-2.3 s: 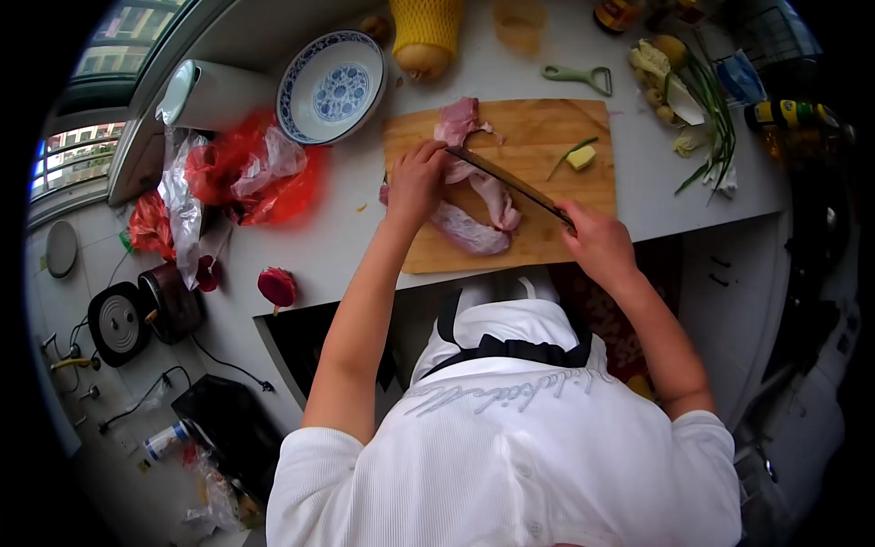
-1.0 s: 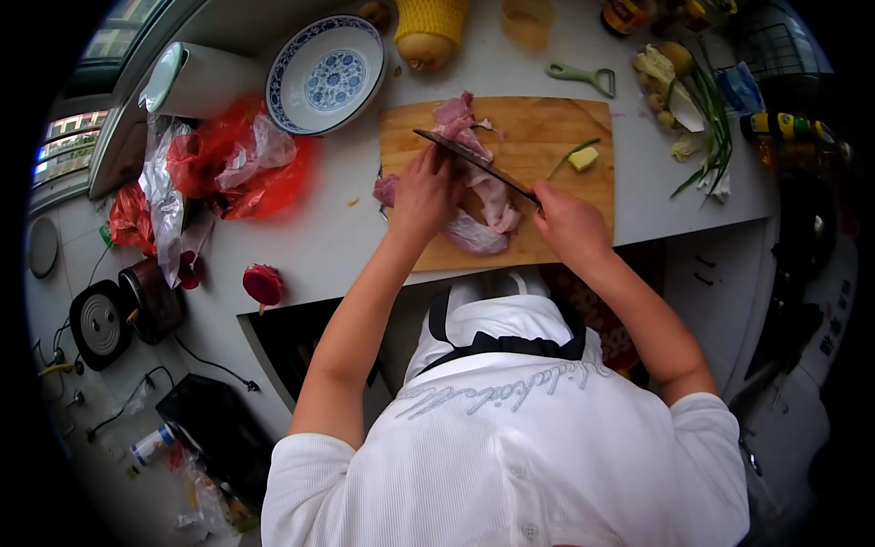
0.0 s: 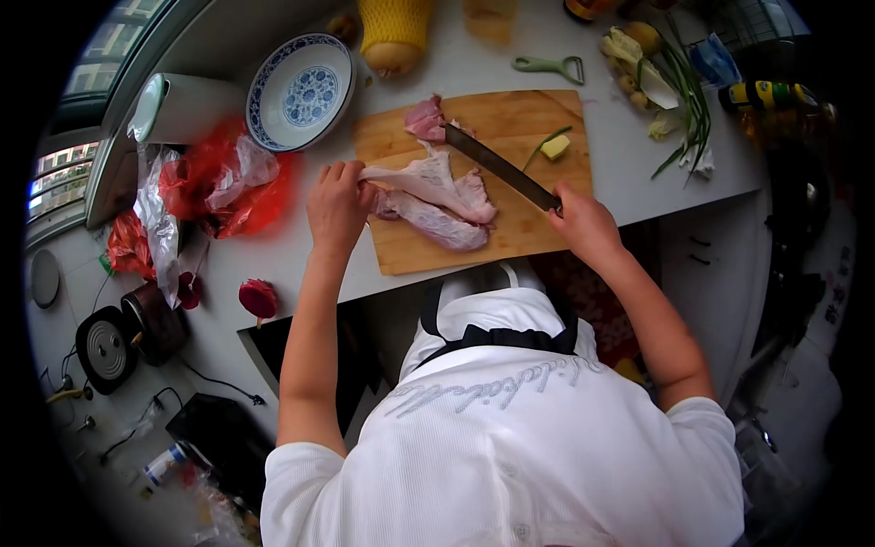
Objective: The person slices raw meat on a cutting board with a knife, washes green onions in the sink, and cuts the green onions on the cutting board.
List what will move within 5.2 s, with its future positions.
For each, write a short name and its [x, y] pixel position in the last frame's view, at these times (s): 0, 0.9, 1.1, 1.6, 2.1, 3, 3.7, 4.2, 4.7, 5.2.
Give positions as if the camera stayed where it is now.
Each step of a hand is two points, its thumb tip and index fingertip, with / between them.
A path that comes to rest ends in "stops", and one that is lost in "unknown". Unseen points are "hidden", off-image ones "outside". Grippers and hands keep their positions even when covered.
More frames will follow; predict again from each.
cleaver with wooden handle: [500, 167] [516, 176] [516, 178] [516, 211] [542, 198] [523, 212] [515, 226] [544, 204] [488, 197] [466, 173]
small piece of raw meat: [425, 119] [425, 119] [425, 119] [442, 126] [445, 166] [448, 170] [462, 164] [469, 142] stops
pale strip of meat fat and skin: [435, 182] [162, 175] [188, 181] [230, 196] stops
left hand: [364, 183]/[361, 169] [107, 227]/[108, 214] [129, 213]/[128, 209] [422, 149]/[443, 122] [438, 171]/[439, 144] [432, 152]/[423, 151] [460, 142]/[446, 145] [442, 164]/[440, 162] [438, 180]/[433, 181] [438, 182]/[435, 180]
right hand: [553, 211]/[560, 199] [563, 227]/[571, 216] [562, 228]/[569, 216] [565, 265]/[566, 238] [573, 263]/[578, 239] [558, 273]/[563, 256] [561, 291]/[564, 268] [578, 272]/[583, 253] [541, 248]/[543, 229] [525, 220]/[527, 202]

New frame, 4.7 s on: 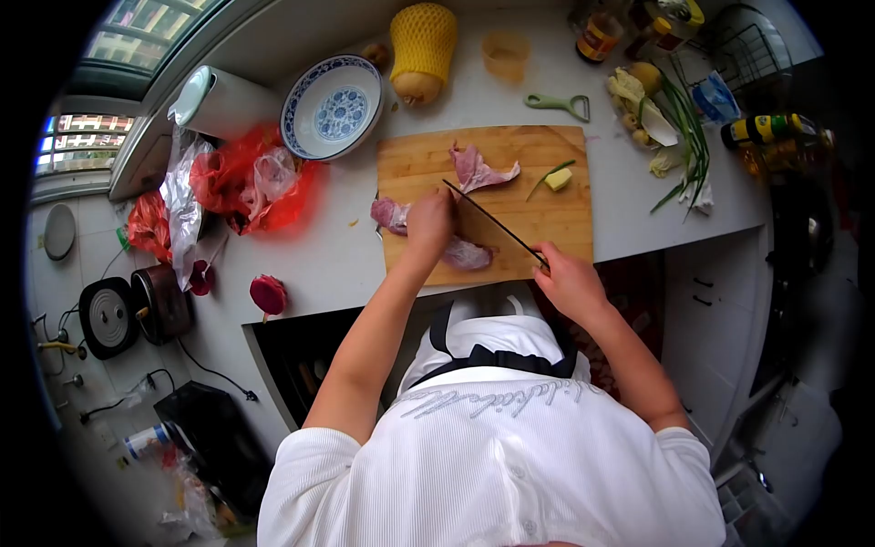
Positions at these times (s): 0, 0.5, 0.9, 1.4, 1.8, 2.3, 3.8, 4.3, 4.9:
cleaver with wooden handle: [492, 219] [475, 196] [447, 177] [489, 205] [544, 233] [571, 208] [524, 200] [501, 184] [502, 191]
long piece of raw meat: [451, 249] [451, 249] [451, 249] [451, 249] [441, 241] [492, 197] [444, 232] stops
small piece of raw meat: [479, 170] [479, 170] [479, 170] [479, 170] [479, 170] [479, 170] [518, 203] [513, 217] [511, 207]
left hand: [449, 202]/[445, 203] [449, 204]/[446, 202] [338, 178]/[333, 178] [272, 176]/[265, 175] [422, 240]/[434, 220] [470, 214]/[471, 183] [518, 204]/[523, 189] [519, 218]/[516, 198] [517, 208]/[516, 193]
right hand: [538, 269]/[540, 251] [525, 242]/[527, 226] [497, 224]/[501, 207] [529, 253]/[533, 241] [571, 291]/[580, 281] [584, 268]/[593, 253] [568, 262]/[570, 243] [548, 240]/[549, 218] [554, 246]/[553, 228]

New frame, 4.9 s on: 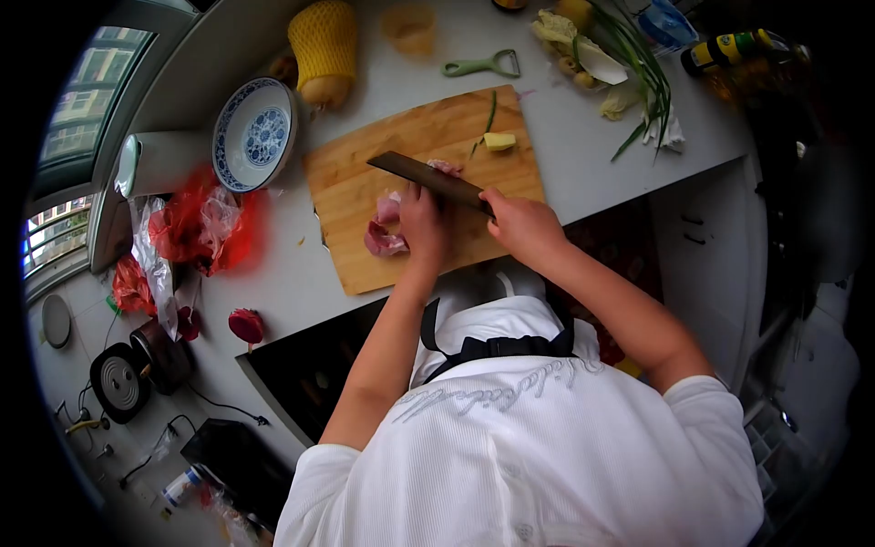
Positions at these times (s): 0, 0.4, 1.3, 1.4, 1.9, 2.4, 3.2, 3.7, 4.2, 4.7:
cleaver with wooden handle: [427, 178] [436, 177] [389, 169] [402, 156] [400, 180] [406, 194] [406, 185] [392, 183] [416, 174] [458, 217]
small piece of raw meat: [443, 191] [441, 188] [437, 195] [441, 189] [440, 203] [440, 201] [436, 191] [429, 189] [432, 199] [438, 209]
left hand: [451, 191]/[445, 175] [444, 195]/[435, 190] [445, 199]/[435, 187] [445, 199]/[433, 186] [449, 205]/[434, 191] [442, 204]/[429, 190] [444, 205]/[428, 195] [444, 203]/[426, 196] [443, 212]/[421, 195] [440, 214]/[421, 202]
right hand: [496, 225]/[492, 204] [493, 217]/[490, 194] [460, 205]/[449, 187] [470, 203]/[456, 181] [472, 218]/[461, 202] [487, 231]/[470, 210] [481, 216]/[465, 195] [460, 216]/[450, 201] [481, 215]/[464, 193] [527, 260]/[513, 238]

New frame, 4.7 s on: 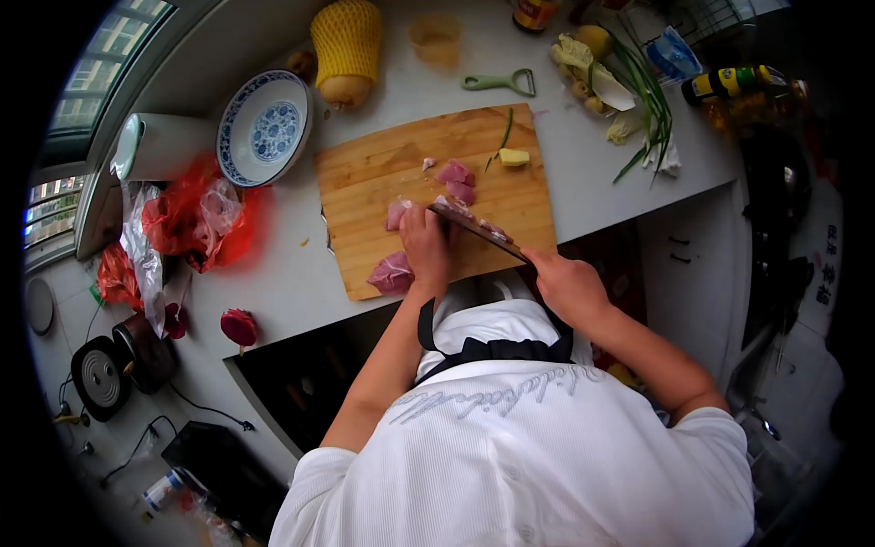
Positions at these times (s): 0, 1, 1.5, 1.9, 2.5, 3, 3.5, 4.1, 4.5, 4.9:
cleaver with wooden handle: [474, 228] [470, 224] [393, 194] [425, 171] [415, 189] [439, 196] [404, 180] [418, 189] [398, 212] [405, 193]
long piece of raw meat: [394, 264] [394, 264] [394, 264] [388, 261] [378, 257] [380, 250] [383, 248] [399, 245] stops
clear plastic bag: [142, 250] [142, 250] [142, 250] [142, 250] [142, 250] [142, 250] [142, 250] [429, 321] [256, 290] [182, 182]
left hand: [452, 224]/[435, 211] [448, 223]/[431, 212] [451, 236]/[429, 207] [421, 207]/[410, 180] [437, 215]/[427, 198] [435, 214]/[428, 204] [437, 213]/[427, 199] [417, 345]/[408, 338] [173, 293]/[150, 302] [129, 222]/[126, 221]
right hand: [538, 272]/[526, 251] [535, 267]/[519, 249] [458, 227]/[448, 212] [480, 214]/[471, 196] [487, 234]/[468, 207] [503, 237]/[487, 218] [470, 216]/[452, 196] [479, 221]/[460, 203] [453, 249]/[443, 217] [449, 249]/[440, 212]

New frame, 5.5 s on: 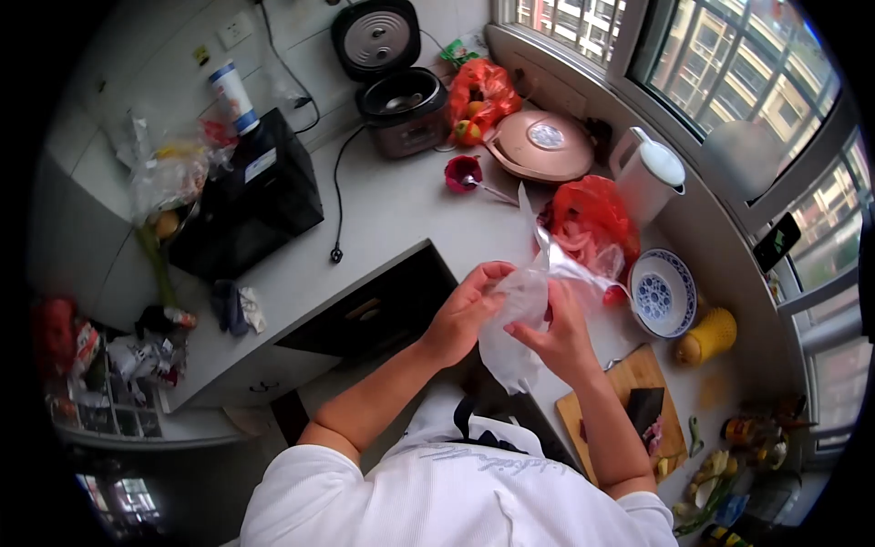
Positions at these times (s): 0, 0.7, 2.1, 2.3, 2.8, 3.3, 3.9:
clear plastic bag: [520, 317] [199, 437] hidden hidden hidden hidden hidden
left hand: [498, 299]/[512, 269] [220, 445]/[201, 409] [53, 354]/[54, 355] [48, 336]/[51, 334] [59, 325]/[61, 319] [53, 342]/[53, 334] [85, 377]/[82, 367]
right hand: [512, 328]/[530, 278] [220, 413]/[208, 411] [146, 393]/[143, 383] [145, 399]/[143, 388] [151, 411]/[150, 402] [155, 407]/[157, 400] [169, 408]/[173, 399]

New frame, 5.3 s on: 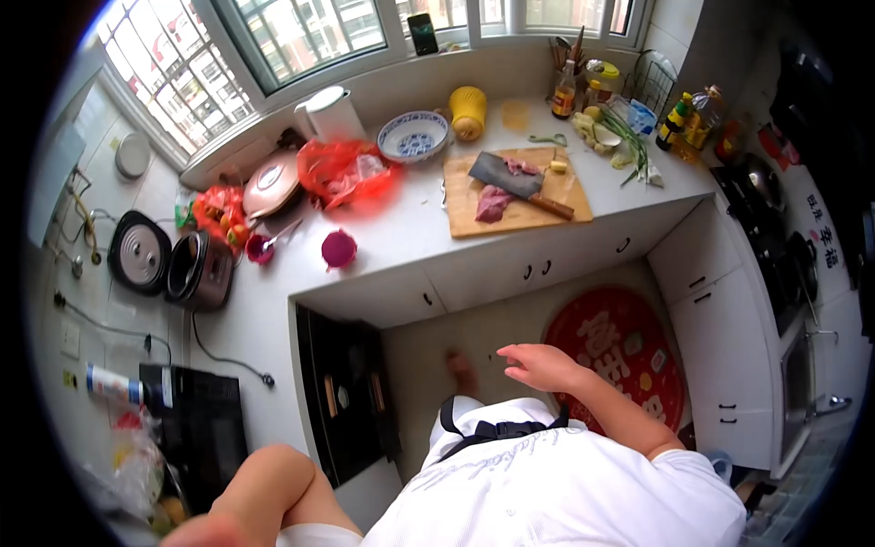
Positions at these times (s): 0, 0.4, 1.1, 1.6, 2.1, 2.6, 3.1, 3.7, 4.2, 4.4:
cleaver with wooden handle: [506, 176] [506, 176] [502, 185] [507, 169] [530, 187] [501, 175] [515, 183] [502, 175] [497, 181] [487, 177]
long piece of raw meat: [494, 202] [494, 202] [497, 195] [507, 185] [484, 205] stops
right hand: [513, 358]/[507, 338] [552, 263]/[566, 235] [537, 206]/[531, 180] [549, 174]/[545, 166] [570, 192]/[565, 185] [543, 176]/[539, 170] [551, 187]/[546, 181] [541, 177]/[537, 172] [535, 184]/[532, 179] [524, 179]/[521, 174]

